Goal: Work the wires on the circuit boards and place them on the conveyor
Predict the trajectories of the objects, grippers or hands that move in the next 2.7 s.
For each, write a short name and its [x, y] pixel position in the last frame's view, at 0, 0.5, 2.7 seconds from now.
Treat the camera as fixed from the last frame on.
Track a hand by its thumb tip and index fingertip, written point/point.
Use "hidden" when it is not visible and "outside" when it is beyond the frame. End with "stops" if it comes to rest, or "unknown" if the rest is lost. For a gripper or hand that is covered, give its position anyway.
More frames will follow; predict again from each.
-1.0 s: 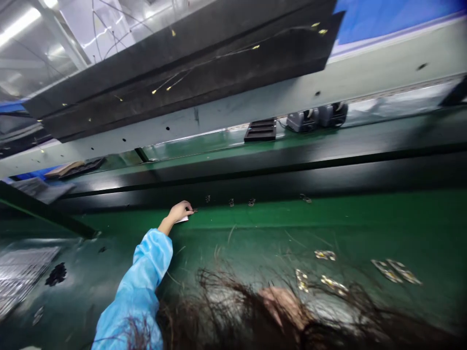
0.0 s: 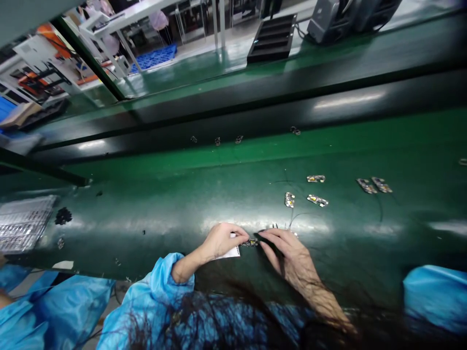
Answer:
black tweezers: [278, 245] [270, 247] [288, 278]
white sheet of dot stickers: [230, 250] [231, 253] [263, 273]
left hand: [246, 239]/[249, 241] [245, 240]/[249, 241] [260, 269]/[262, 266]
right hand: [263, 245]/[259, 235] [253, 247]/[252, 237] [285, 283]/[293, 287]

